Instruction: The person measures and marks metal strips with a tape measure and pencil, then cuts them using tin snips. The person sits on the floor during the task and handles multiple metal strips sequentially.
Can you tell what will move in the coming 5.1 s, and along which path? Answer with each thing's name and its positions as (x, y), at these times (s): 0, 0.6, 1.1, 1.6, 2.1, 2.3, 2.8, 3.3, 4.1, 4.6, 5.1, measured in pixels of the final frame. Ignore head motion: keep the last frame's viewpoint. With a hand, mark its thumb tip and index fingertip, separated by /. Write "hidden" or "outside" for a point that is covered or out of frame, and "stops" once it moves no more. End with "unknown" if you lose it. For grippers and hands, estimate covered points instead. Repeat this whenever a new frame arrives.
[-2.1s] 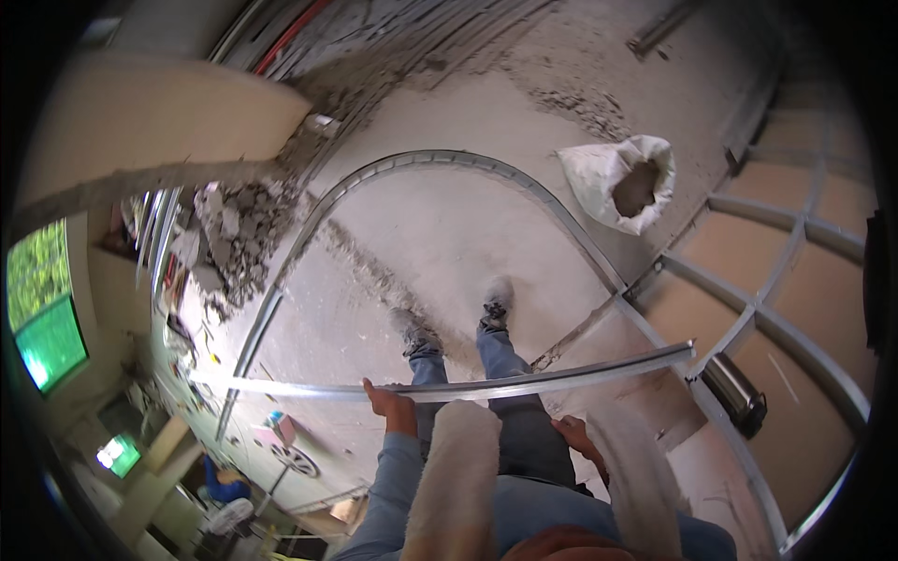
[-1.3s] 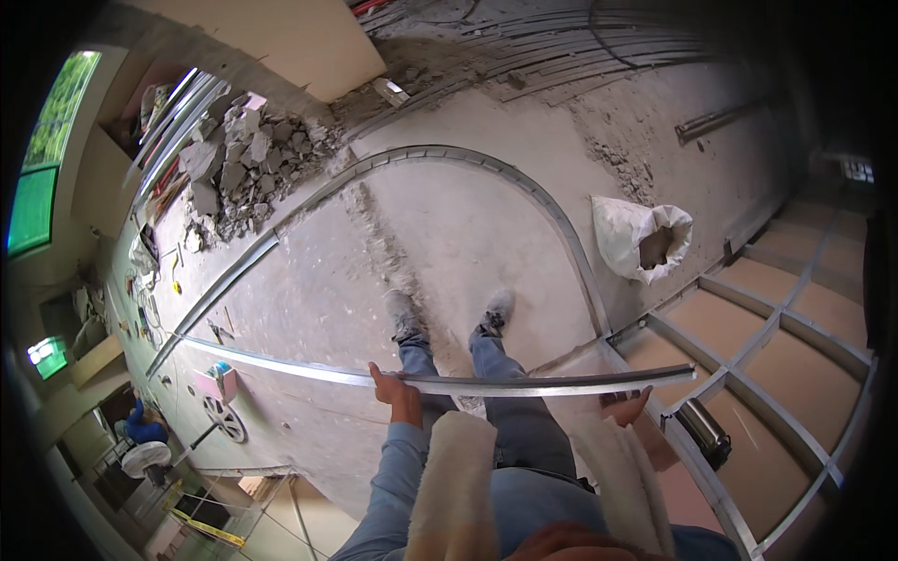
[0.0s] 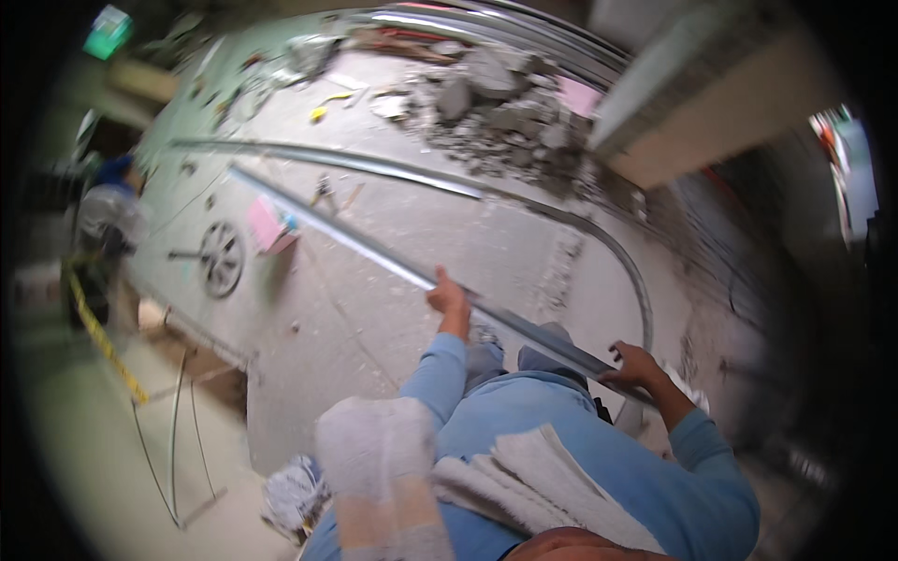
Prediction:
long straight metal channel strip: (438, 290) (361, 172) (331, 116) (294, 100) (271, 68) (263, 75) (247, 91) (269, 106) (331, 123) (362, 141) (356, 134)
paint can seat topped with pink board: (272, 224) (272, 224) (272, 224) (272, 224) (272, 224) (272, 224) (272, 224) (272, 224) (272, 224) (272, 224) (294, 221)
left hand: (438, 261)/(448, 283) (370, 164)/(390, 182) (354, 253)/(351, 257) (291, 213)/(289, 221) (243, 167)/(240, 180) (235, 153)/(233, 166) (203, 185)/(209, 192) (207, 167)/(213, 172) (285, 223)/(284, 226) (296, 230)/(296, 235) (301, 247)/(303, 251)
right hand: (602, 380)/(616, 353) (528, 260)/(531, 248) (439, 149)/(446, 140) (360, 124)/(368, 124) (307, 91)/(313, 92) (284, 94)/(292, 94) (251, 112)/(260, 111) (274, 132)/(282, 128) (348, 142)/(356, 135) (361, 146)/(369, 141) (357, 141)/(365, 137)

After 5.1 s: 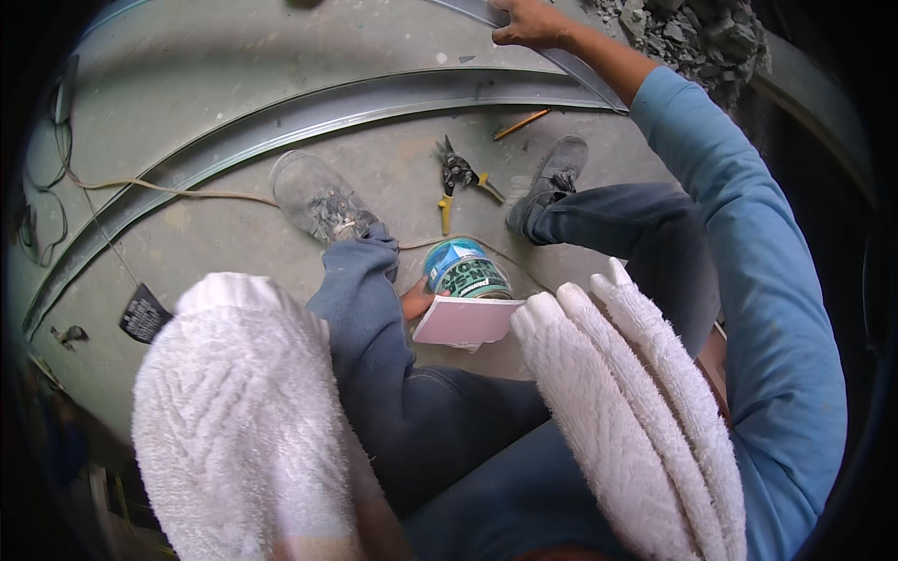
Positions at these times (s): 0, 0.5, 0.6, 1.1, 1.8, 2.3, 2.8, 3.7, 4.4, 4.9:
long straight metal channel strip: (463, 6) outside outside (320, 28) (132, 59) (120, 67) (103, 83) (143, 98) (174, 73) (92, 112)
paint can seat topped with pink board: (466, 292) (493, 276) stops
left hand: (444, 283)/(432, 277) (388, 269)/(372, 261) (353, 260)/(336, 253) (83, 298)/(65, 257) (132, 22)/(115, 52) unknown
right hand: (500, 36)/(497, 13) outside outside (489, 80)/(495, 35) (430, 73)/(441, 39) (415, 91)/(419, 55) (722, 58)/(674, 9) (691, 143)/(662, 141) (738, 170)/(723, 171) (747, 188)/(741, 178)

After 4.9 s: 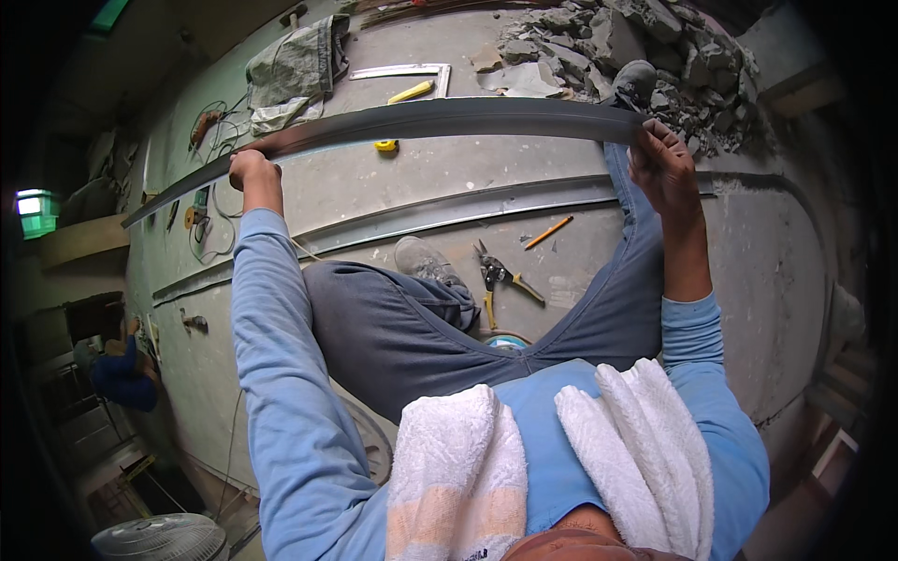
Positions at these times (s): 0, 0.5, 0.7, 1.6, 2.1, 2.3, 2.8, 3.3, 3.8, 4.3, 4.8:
long straight metal channel strip: (281, 143) (286, 140) (307, 142) (296, 107) (336, 92) (326, 101) (311, 115) (317, 113) (319, 129) (335, 191) (374, 218)
left hand: (259, 166)/(246, 159) (224, 155)/(242, 161) (252, 154)/(240, 158) (259, 125)/(248, 130) (283, 115)/(271, 119) (284, 125)/(271, 127) (278, 110)/(289, 102) (283, 112)/(294, 109) (292, 126)/(304, 119) (340, 188)/(346, 191) (386, 211)/(395, 221)
right hand: (649, 128)/(637, 127) (638, 135)/(634, 136) (628, 136)/(615, 136) (571, 120)/(566, 110) (534, 67)/(510, 73) (518, 66)/(498, 74) (503, 82)/(485, 90) (502, 85)/(482, 95) (487, 99)/(476, 112) (507, 156)/(506, 169) (526, 158)/(527, 172)

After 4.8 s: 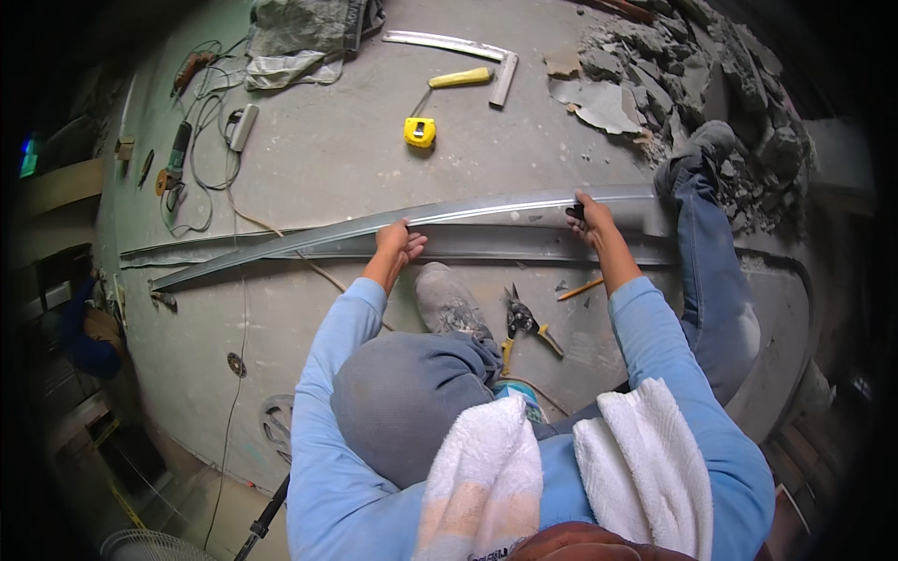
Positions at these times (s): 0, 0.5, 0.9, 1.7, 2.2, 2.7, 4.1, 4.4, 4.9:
long straight metal channel strip: (386, 222) (413, 214) (413, 214) (413, 214) (413, 214) (413, 214) (346, 248) (339, 251) (240, 151)
yellow tape measure: (420, 132) (420, 132) (420, 151) (482, 239) (421, 209) (439, 211) (388, 254) (386, 264) (313, 241)
orange pencil: (581, 289) (581, 289) (572, 292) (519, 234) (601, 186) (527, 174) (494, 212) (497, 226) (528, 211)
left hand: (402, 216)/(409, 226) (411, 133)/(401, 93) (422, 162)/(415, 136) (502, 257)/(480, 199) (436, 216)/(426, 204) (460, 209)/(438, 186) (374, 238)/(393, 232) (369, 245)/(388, 241) (290, 186)/(328, 187)
right hand: (576, 188)/(572, 203) (598, 235)/(609, 239) (579, 290)/(576, 288) (485, 227)/(496, 221) (578, 162)/(583, 172) (499, 165)/(503, 173) (504, 226)/(501, 207) (506, 235)/(508, 218) (501, 209)/(520, 190)

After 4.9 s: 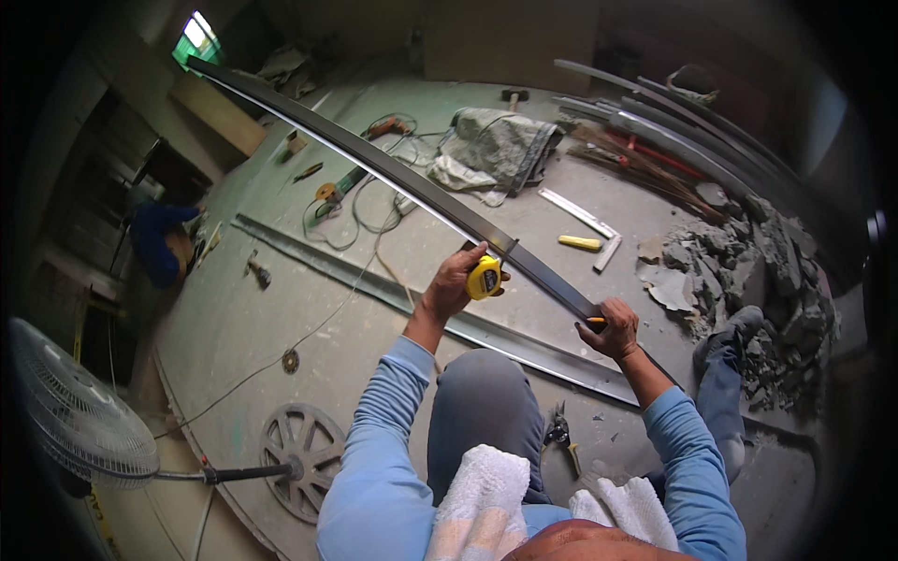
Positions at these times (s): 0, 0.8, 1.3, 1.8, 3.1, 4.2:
long straight metal channel strip: (449, 208) hidden hidden (755, 374) (732, 347) (597, 317)
yellow tape measure: (484, 276) (659, 303) hidden hidden hidden (563, 351)
orange pencil: (602, 321) (755, 316) (764, 384) (663, 339) (686, 325) (581, 356)
left hand: (476, 245)/(496, 259) (672, 339)/(692, 266) (646, 332)/(645, 323) (570, 314)/(567, 305) (565, 237)/(559, 232) (559, 340)/(557, 352)
right hand: (582, 327)/(599, 317) (747, 299)/(779, 297) (771, 357)/(772, 365) (667, 315)/(659, 336) (685, 305)/(683, 307) (554, 360)/(559, 343)

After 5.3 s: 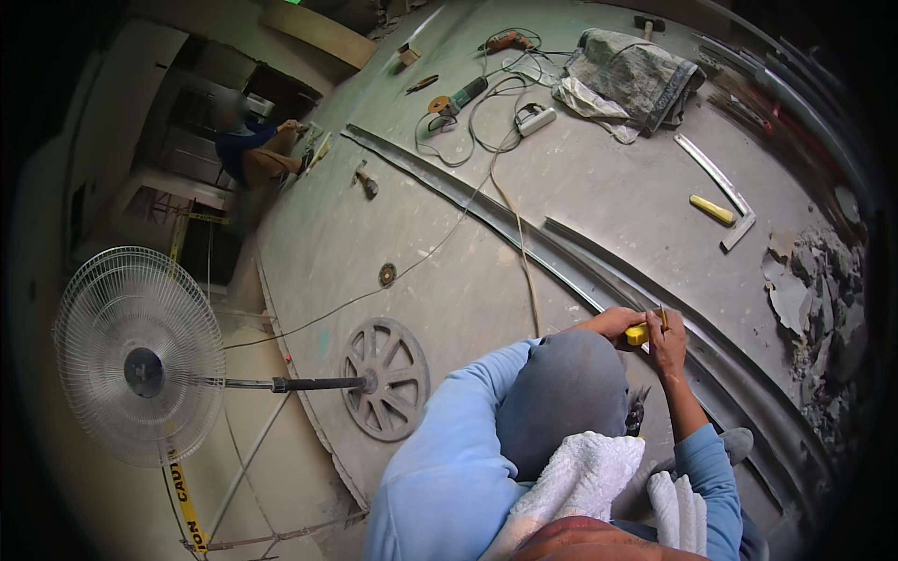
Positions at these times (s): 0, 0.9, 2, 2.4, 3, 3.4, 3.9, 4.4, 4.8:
long straight metal channel strip: (699, 341) (699, 341) (699, 341) (729, 310) (737, 322) (743, 329) stops
yellow tape measure: (637, 334) (725, 396) (723, 366) (711, 368) (704, 367) (704, 363) (707, 354) (720, 347) (720, 347)
orange pencil: (664, 324) (725, 383) (718, 337) (710, 338) (710, 346) (707, 342) (718, 347) (693, 337) (702, 354)
left hand: (649, 314)/(650, 328) (569, 237)/(564, 246) (650, 324)/(651, 305) (679, 362)/(689, 323) (675, 372)/(688, 330) (676, 376)/(698, 343) (679, 380)/(700, 343) (677, 376)/(692, 357) (679, 376)/(695, 354)
right hand: (653, 313)/(662, 308) (709, 392)/(712, 395) (712, 341)/(718, 345) (706, 342)/(712, 348) (706, 346)/(713, 350) (706, 346)/(711, 350) (714, 348)/(720, 346) (699, 353)/(690, 342) (692, 347)/(694, 339)

